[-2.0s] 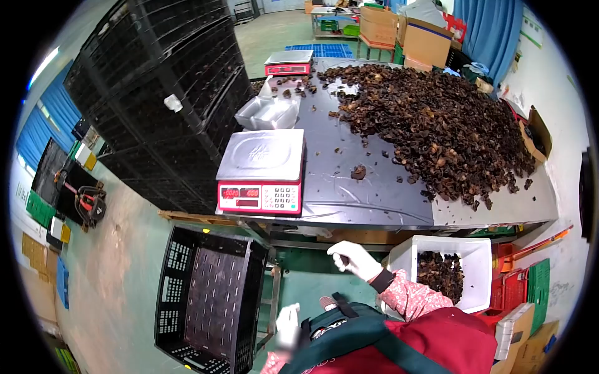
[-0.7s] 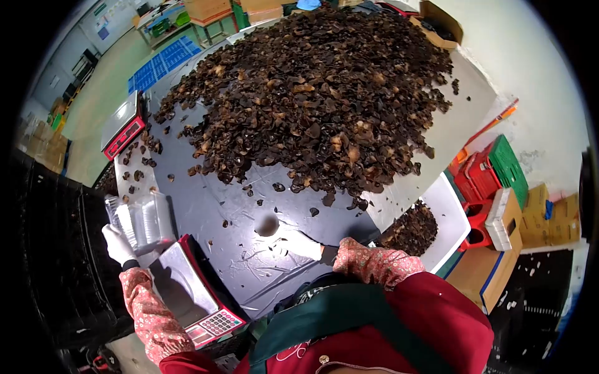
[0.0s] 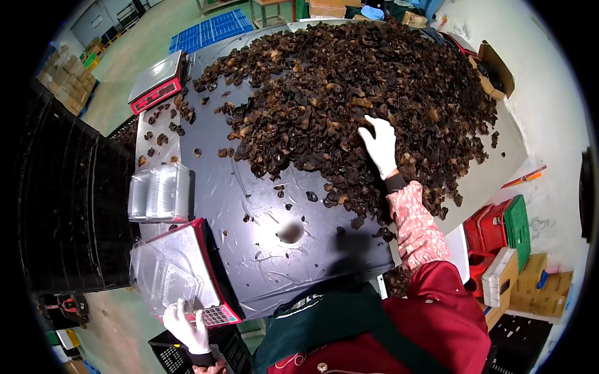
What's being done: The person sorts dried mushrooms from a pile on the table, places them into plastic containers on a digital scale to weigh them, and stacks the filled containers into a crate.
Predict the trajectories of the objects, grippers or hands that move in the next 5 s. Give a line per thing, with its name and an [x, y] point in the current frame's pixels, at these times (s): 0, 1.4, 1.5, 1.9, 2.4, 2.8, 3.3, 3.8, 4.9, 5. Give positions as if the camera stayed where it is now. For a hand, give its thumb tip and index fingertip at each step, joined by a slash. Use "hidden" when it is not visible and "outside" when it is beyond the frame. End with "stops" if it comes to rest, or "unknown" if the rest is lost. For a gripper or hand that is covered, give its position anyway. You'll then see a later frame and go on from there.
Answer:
handful of dark dried mushrooms: hidden [221, 263] [187, 281] [164, 292] [173, 286] [173, 286] [173, 286] [173, 286] hidden hidden
left hand: [194, 310]/[179, 301] [174, 320]/[169, 313] [174, 322]/[167, 314] [168, 310]/[149, 299] [254, 290]/[247, 272] [271, 260]/[271, 248] [300, 202]/[296, 198] [149, 309]/[142, 295] [284, 238]/[287, 231] [303, 219]/[304, 210]
right hand: [361, 131]/[367, 117] [188, 259]/[185, 262] [158, 277]/[155, 277] [177, 313]/[159, 306] [299, 233]/[296, 213] [323, 214]/[325, 208] [312, 202]/[306, 192] [216, 262]/[214, 254] [303, 246]/[298, 239] [321, 262]/[313, 255]

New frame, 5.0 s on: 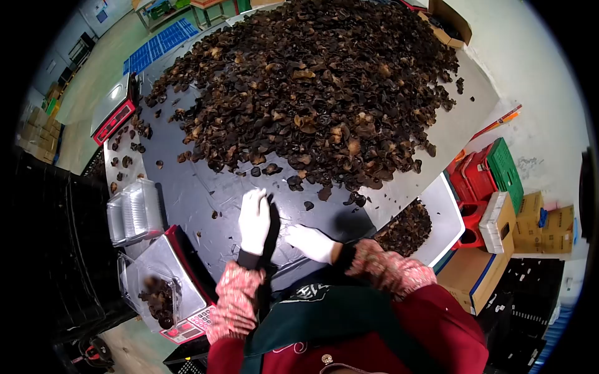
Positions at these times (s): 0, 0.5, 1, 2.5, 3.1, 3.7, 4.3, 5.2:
left hand: [264, 200]/[263, 191] [284, 170]/[283, 164] [251, 177]/[231, 151] [235, 208]/[236, 204] [139, 300]/[137, 297] [149, 315]/[139, 301] [255, 208]/[244, 189] [141, 320]/[138, 317]
right hand: [293, 241]/[284, 236] [344, 190]/[340, 166] [261, 167]/[246, 153] [255, 180]/[250, 172] [271, 211]/[277, 208] [411, 224]/[420, 219] [271, 190]/[266, 168] [249, 188]/[242, 192]

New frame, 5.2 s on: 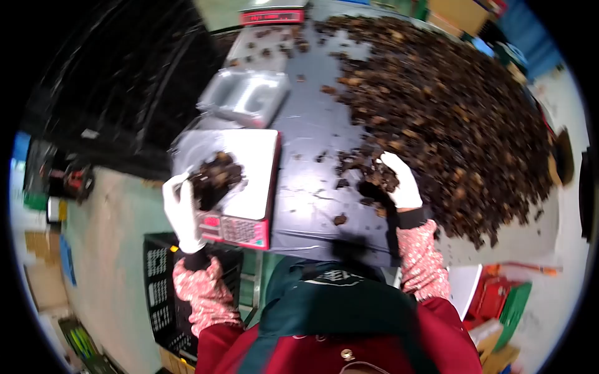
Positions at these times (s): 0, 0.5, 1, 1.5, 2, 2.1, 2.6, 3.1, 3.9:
clear plastic clamshell container: [208, 168] [208, 168] [208, 168] [208, 168] [208, 168] [208, 168] [206, 165] [220, 178] [189, 279]
left hand: [186, 183]/[185, 177] [202, 193]/[182, 179] [177, 195]/[162, 181] [138, 254]/[136, 245] [171, 241]/[172, 230] [187, 222]/[189, 214] [196, 210]/[196, 199] [199, 213]/[201, 203] [178, 289]/[177, 286]
right hand: [388, 157]/[380, 156] [204, 148]/[204, 145] [243, 121]/[242, 121] [336, 175]/[334, 170] [327, 151]/[326, 141] [284, 140]/[281, 136] [215, 97]/[210, 119] [254, 177]/[256, 188] [219, 279]/[216, 272]

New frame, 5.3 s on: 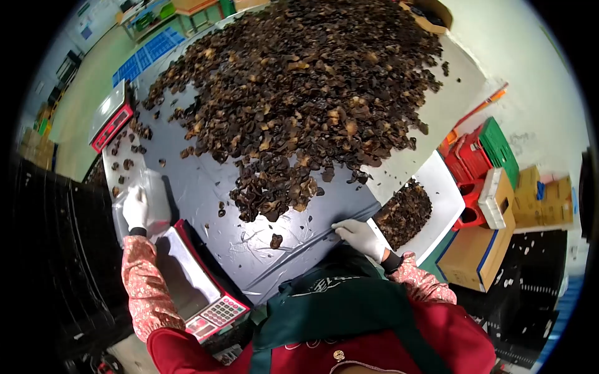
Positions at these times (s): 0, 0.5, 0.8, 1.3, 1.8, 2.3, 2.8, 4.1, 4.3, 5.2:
clear plastic clamshell container: [140, 204] [148, 269] [164, 289] stops
left hand: [143, 191]/[138, 189] [152, 284]/[152, 291] [196, 312]/[187, 311] [259, 196]/[253, 193] [239, 205]/[234, 198] [256, 218]/[249, 202] [283, 210]/[275, 207] [229, 264]/[224, 252] [241, 237]/[231, 226] [255, 238]/[250, 238]
right hand: [339, 230]/[335, 228] [284, 197]/[280, 162] [267, 187]/[265, 176] [316, 175]/[308, 164] [293, 163]/[294, 164] [325, 176]/[315, 164] [315, 176]/[313, 172] [257, 213]/[247, 206] [271, 210]/[261, 201] [261, 226]/[258, 225]

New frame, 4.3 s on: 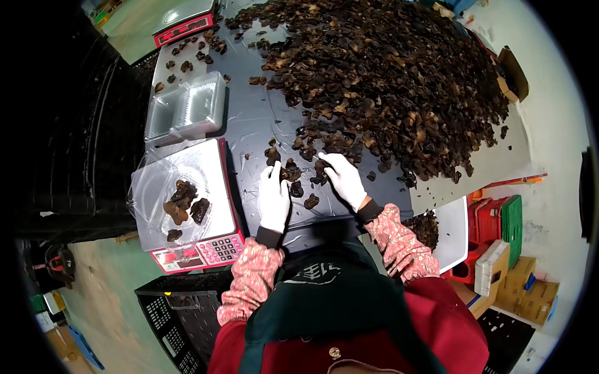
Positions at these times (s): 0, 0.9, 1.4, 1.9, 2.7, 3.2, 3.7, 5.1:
left hand: [282, 182]/[279, 166] [300, 188]/[296, 186] [337, 169]/[335, 158] [298, 174]/[298, 169] [425, 213]/[429, 200] [336, 177]/[330, 167] [284, 199]/[281, 189] [176, 226]/[168, 213]
right hand: [325, 169]/[320, 157] [315, 179]/[312, 176] [449, 220]/[452, 215] [355, 154]/[353, 143] [428, 210]/[426, 203] [437, 224]/[441, 212] [329, 188]/[323, 178] [248, 156]/[253, 142]

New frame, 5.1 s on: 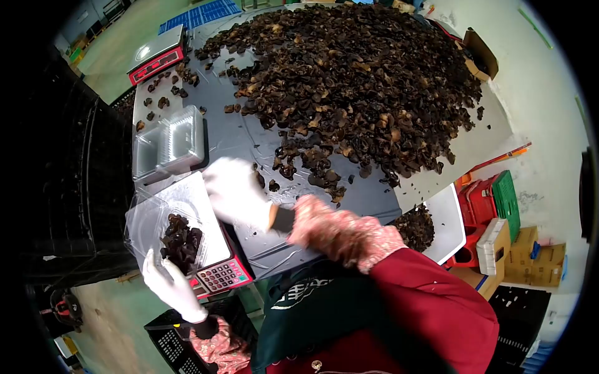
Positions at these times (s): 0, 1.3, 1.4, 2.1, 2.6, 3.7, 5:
large brown dried mushroom: hidden hidden hidden hidden [292, 157] [243, 229] hidden
left hand: [174, 258]/[165, 246] [283, 185]/[279, 183] [266, 190]/[255, 177] [320, 140]/[318, 130] [285, 158]/[282, 158] [238, 228]/[227, 218] [269, 206]/[267, 198]
right hand: [232, 184]/[235, 170] [313, 182]/[314, 172] [307, 157]/[305, 145] [366, 136]/[361, 121] [345, 143]/[338, 134] [277, 162]/[279, 161] [297, 203]/[294, 195]

